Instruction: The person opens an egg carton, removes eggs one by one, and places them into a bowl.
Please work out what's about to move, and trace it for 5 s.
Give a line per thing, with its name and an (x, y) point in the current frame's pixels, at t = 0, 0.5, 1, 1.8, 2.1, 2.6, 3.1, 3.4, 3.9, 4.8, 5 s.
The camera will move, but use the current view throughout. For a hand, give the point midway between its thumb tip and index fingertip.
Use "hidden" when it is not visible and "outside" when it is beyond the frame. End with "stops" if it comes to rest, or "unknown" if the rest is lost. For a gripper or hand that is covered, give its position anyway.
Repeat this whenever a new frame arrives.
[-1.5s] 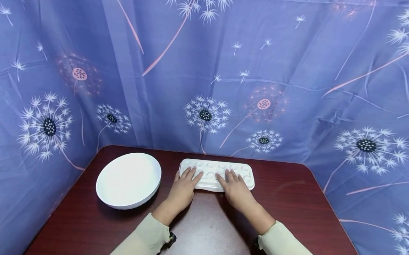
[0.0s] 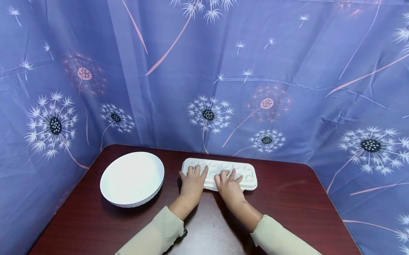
left hand: (205, 174) (206, 173) (206, 173) (206, 176) (207, 175) (207, 176) (206, 180) (204, 179) (203, 176) (191, 166) (190, 166)
right hand: (225, 178) (224, 178) (224, 179) (225, 178) (226, 179) (227, 183) (228, 183) (227, 183) (235, 180) (255, 172) (258, 173)

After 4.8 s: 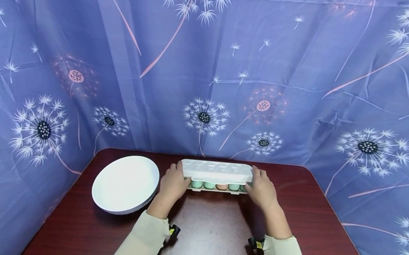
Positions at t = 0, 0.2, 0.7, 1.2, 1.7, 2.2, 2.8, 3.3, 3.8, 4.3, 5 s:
left hand: (187, 170) (186, 170) (184, 170) (184, 165) (182, 161) (182, 162) (182, 162) (183, 164) (182, 160) (182, 161) (186, 168)

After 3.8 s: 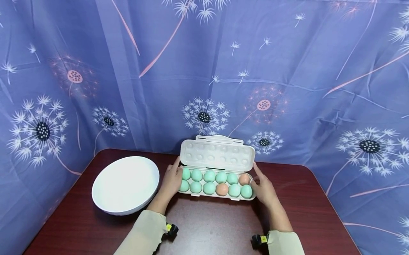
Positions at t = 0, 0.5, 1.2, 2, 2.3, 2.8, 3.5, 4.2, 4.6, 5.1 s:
mint green egg: (183, 186) (183, 186) (183, 186) (184, 187) (184, 187) (184, 187) (184, 183) (169, 168) (160, 164) (150, 163)
left hand: (182, 160) (182, 161) (186, 168) (189, 183) (189, 184) (189, 184) (189, 179) (175, 164) (166, 161) (156, 159)

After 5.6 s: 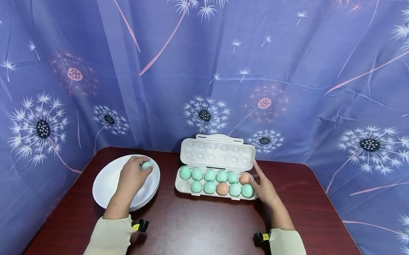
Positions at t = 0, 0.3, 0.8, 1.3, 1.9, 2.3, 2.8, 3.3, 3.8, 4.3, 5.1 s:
mint green egg: (147, 166) (148, 172) (151, 177) (149, 178) (150, 181) (150, 183) (151, 182) (140, 187) (121, 195) stops
left hand: (151, 163) (153, 171) (156, 178) (154, 178) (154, 181) (154, 184) (155, 181) (159, 170) (177, 172) (193, 181) (202, 185)

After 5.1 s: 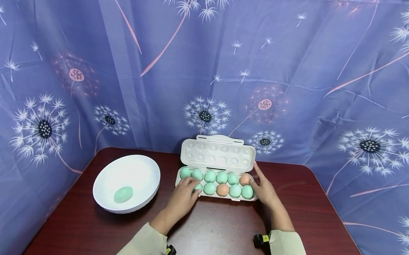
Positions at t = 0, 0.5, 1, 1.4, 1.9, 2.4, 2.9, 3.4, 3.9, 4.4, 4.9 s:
mint green egg: (197, 188) (198, 187) (196, 182) (190, 176) (177, 167) (158, 161) (150, 164) (148, 169) (150, 174) (151, 178) (152, 179)
left hand: (203, 186) (202, 186) (200, 181) (195, 174) (182, 166) (163, 159) (154, 161) (153, 167) (154, 174) (155, 178) (155, 179)

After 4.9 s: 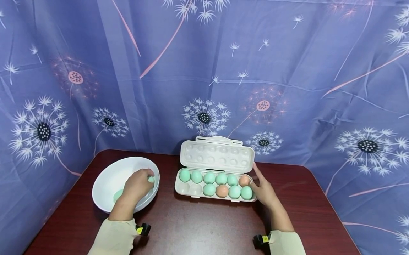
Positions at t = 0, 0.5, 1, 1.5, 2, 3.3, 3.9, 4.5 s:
mint green egg: (151, 181) (151, 183) (151, 183) (145, 186) (137, 189) stops
left hand: (154, 180) (155, 184) (154, 185) (154, 180) (168, 166) (190, 173) stops

